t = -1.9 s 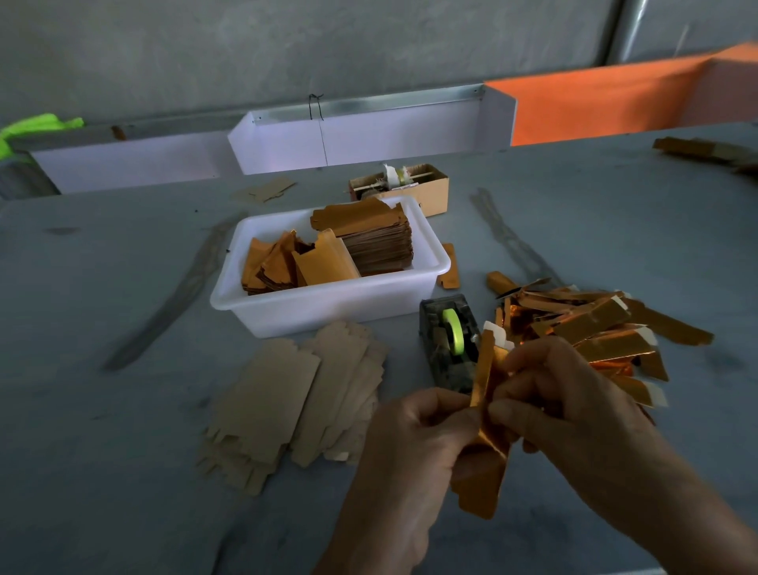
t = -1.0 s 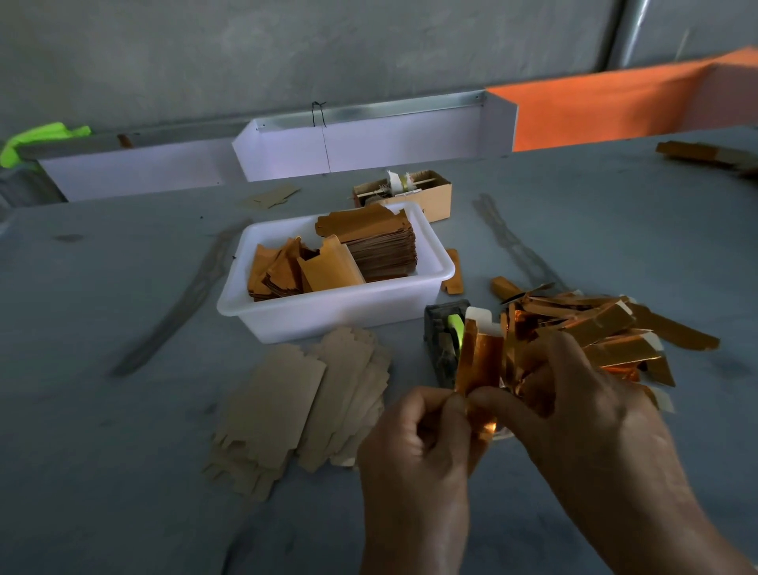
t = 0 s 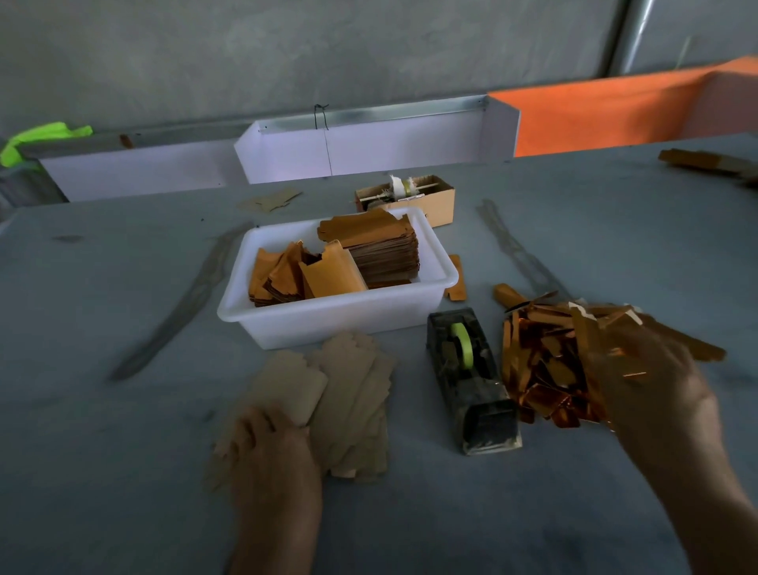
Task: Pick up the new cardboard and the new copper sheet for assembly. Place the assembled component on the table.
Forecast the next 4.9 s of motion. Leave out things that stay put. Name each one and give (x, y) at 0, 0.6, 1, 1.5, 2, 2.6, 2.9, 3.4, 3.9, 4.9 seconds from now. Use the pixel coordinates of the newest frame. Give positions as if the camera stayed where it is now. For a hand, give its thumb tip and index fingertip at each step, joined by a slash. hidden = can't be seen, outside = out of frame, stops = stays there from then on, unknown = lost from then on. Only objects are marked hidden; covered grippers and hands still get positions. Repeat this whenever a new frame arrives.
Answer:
copper foil carton blank: (595, 362) (605, 377) stops
copper foil carton blank: (282, 395) (459, 372) (458, 413) (465, 388) (460, 394) (457, 393) (449, 392) (453, 404) (493, 424) (491, 410)
left hand: (305, 416)/(276, 407) (484, 429)/(471, 403) (457, 414)/(448, 400) (465, 387)/(454, 380) (467, 392)/(449, 378) (459, 392)/(448, 382) (454, 393)/(450, 391) (454, 386)/(476, 400) (483, 401)/(489, 408) (476, 398)/(480, 391)
right hand: (590, 349)/(600, 332) (452, 396)/(428, 404) (475, 410)/(454, 409) (479, 394)/(470, 395) (482, 408)/(476, 401) (481, 403)/(472, 398) (467, 398)/(483, 383) (457, 406)/(461, 383) (479, 387)/(480, 393) (471, 362)/(476, 390)

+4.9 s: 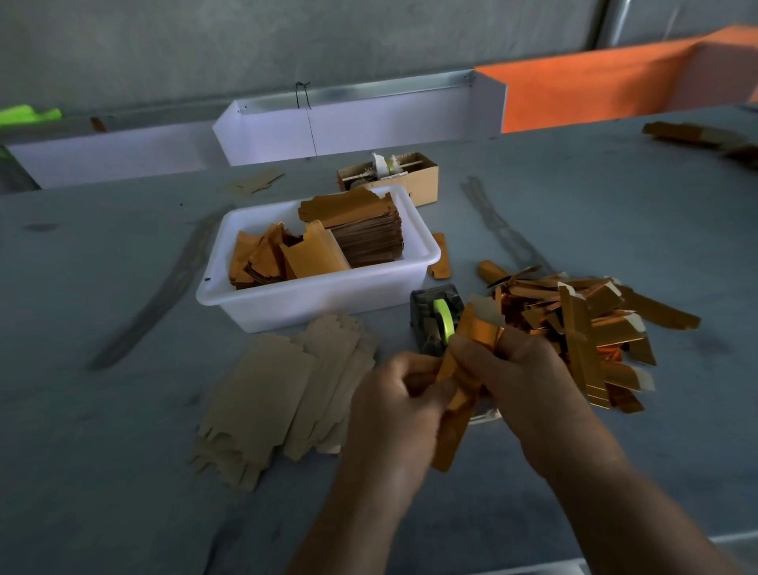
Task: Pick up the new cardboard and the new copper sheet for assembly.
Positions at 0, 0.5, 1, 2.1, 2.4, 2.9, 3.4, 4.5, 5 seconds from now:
copper foil carton blank: (467, 379) (425, 369) (439, 364) (479, 372) (485, 373) (489, 373) (489, 391) (477, 381) (541, 305)
left hand: (456, 370)/(459, 363) (413, 359)/(419, 361) (427, 359)/(433, 361) (464, 356)/(466, 356) (472, 357)/(475, 359) (475, 357)/(479, 355) (486, 370)/(487, 368) (454, 366)/(469, 368) (317, 356)/(305, 353)
right hand: (450, 335)/(455, 363) (494, 329)/(489, 337) (459, 363)/(456, 369) (476, 382)/(476, 392) (477, 380)/(480, 386) (496, 375)/(485, 371) (479, 372)/(500, 352) (451, 358)/(472, 352) (541, 278)/(546, 267)

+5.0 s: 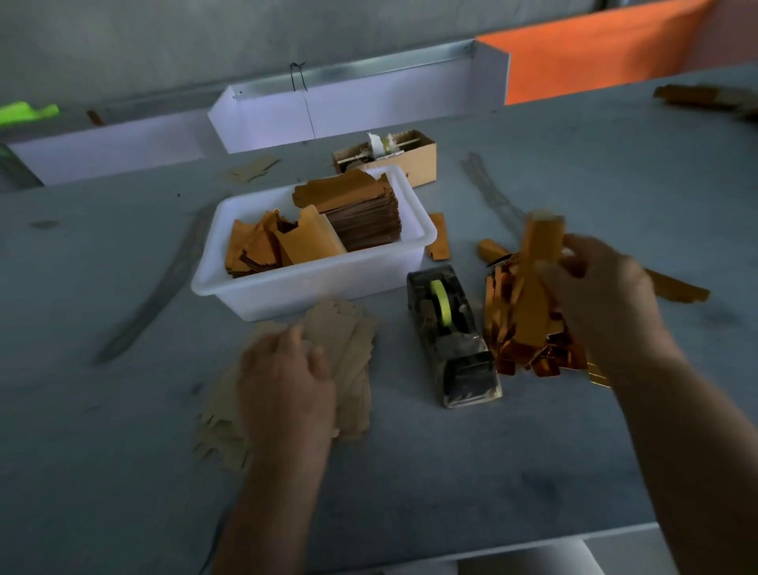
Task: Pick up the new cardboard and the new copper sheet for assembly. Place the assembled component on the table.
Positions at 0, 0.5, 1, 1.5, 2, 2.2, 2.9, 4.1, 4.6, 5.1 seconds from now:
copper foil carton blank: (231, 391) (271, 355) (395, 320) (418, 357) (414, 347) (412, 347) (439, 377) (414, 369) (438, 361) (443, 348)
left hand: (312, 343)/(301, 339) (302, 378)/(276, 390) (388, 345)/(382, 322) (426, 367)/(413, 350) (440, 351)/(432, 344) (431, 341)/(443, 358) (435, 354)/(440, 342) (404, 354)/(407, 363) (431, 351)/(435, 359) (431, 333)/(435, 343)
right hand: (539, 255)/(545, 243) (540, 289)/(538, 270) (391, 355)/(389, 343) (439, 352)/(426, 333) (434, 333)/(436, 352) (437, 339)/(416, 340) (445, 342)/(441, 342) (485, 330)/(483, 346) (455, 340)/(454, 351) (471, 358)/(475, 379)

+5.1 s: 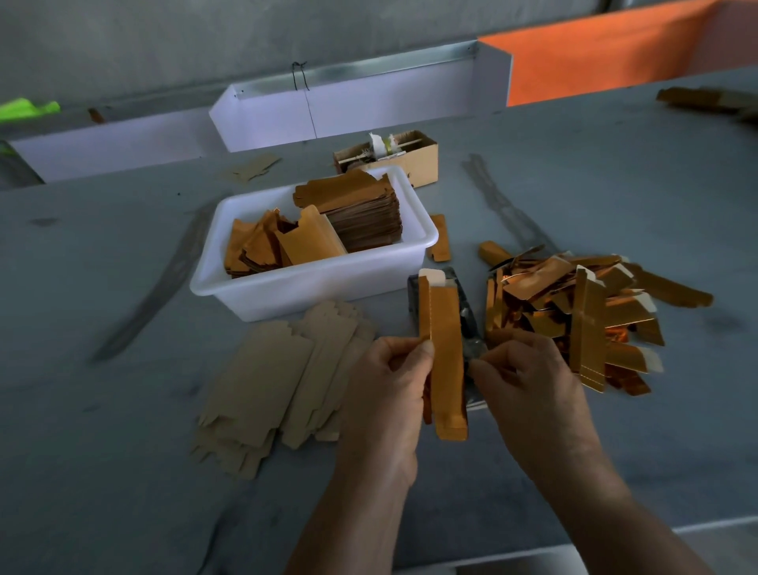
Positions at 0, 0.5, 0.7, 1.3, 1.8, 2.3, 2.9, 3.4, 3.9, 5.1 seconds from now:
copper foil carton blank: (444, 356) (480, 351) (483, 343) (463, 370) (468, 371) (466, 374) (462, 357) (459, 350) (477, 341) (537, 287)
copper foil carton blank: (257, 381) (257, 381) (257, 381) (257, 381) (257, 381) (257, 381) (257, 381) (257, 381) (257, 381) (267, 355)
left hand: (431, 336)/(435, 346) (468, 333)/(464, 337) (469, 336)/(464, 340) (456, 343)/(458, 350) (467, 356)/(470, 355) (462, 354)/(467, 360) (454, 345)/(461, 357) (441, 333)/(456, 343) (454, 323)/(474, 334) (315, 355)/(309, 340)
right hand: (471, 362)/(475, 383) (471, 372)/(473, 383) (478, 377)/(482, 380) (468, 362)/(450, 337) (467, 359)/(485, 335) (454, 358)/(479, 342) (445, 349)/(471, 328) (450, 336)/(455, 337) (473, 319)/(473, 333) (410, 279)/(407, 256)

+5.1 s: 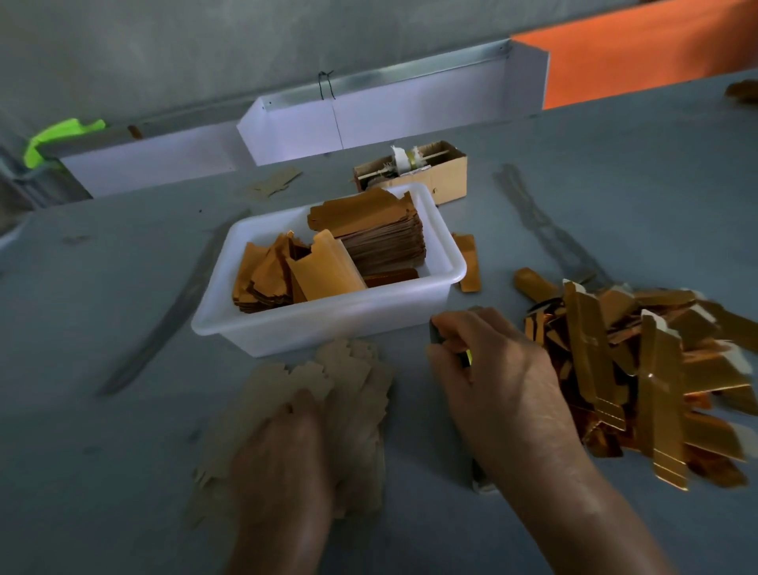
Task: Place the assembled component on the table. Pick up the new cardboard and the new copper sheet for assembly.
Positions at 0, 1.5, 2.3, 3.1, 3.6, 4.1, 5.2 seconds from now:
copper foil carton blank: (267, 409) (447, 445) (464, 481) (481, 427) (494, 452) (422, 438) (457, 453)
left hand: (321, 409)/(316, 389) (462, 439)/(452, 395) (459, 429)/(482, 453) (452, 486)/(450, 415) (467, 433)/(481, 418) (406, 403)/(418, 423) (438, 422)/(451, 432)
right hand: (430, 333)/(428, 301) (479, 437)/(478, 459) (450, 448)/(458, 424) (460, 409)/(470, 414) (488, 379)/(495, 411) (545, 362)/(536, 379) (502, 415)/(507, 430)

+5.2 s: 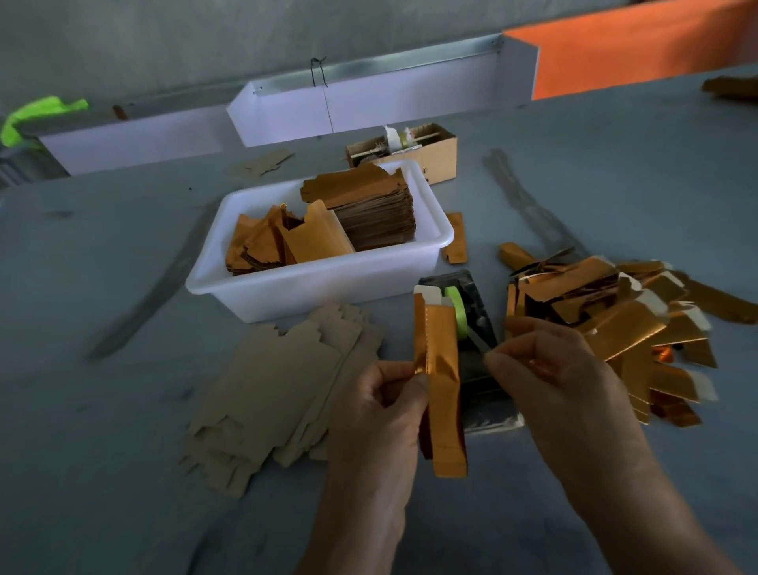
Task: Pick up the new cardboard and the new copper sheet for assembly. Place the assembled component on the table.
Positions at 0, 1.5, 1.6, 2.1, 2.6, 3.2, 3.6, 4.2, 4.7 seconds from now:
copper foil carton blank: (442, 379) (478, 384) (481, 384) (480, 395) (478, 392) (469, 385) (504, 324) (559, 274) (553, 301)
copper foil carton blank: (268, 389) (268, 389) (268, 389) (268, 389) (268, 389) (268, 389) (268, 389) (269, 367) (335, 361)
left hand: (425, 363)/(437, 372) (472, 365)/(481, 375) (476, 369)/(482, 375) (479, 376)/(488, 380) (460, 373)/(474, 389) (445, 370)/(463, 383) (357, 341)/(348, 317) (286, 406)/(251, 383) (359, 373)/(349, 355)
right hand: (484, 357)/(488, 368) (490, 383)/(470, 363) (484, 380)/(465, 381) (477, 376)/(499, 348) (462, 362)/(493, 339) (444, 380)/(471, 359) (509, 296)/(500, 285) (510, 312)/(512, 281) (429, 347)/(416, 333)

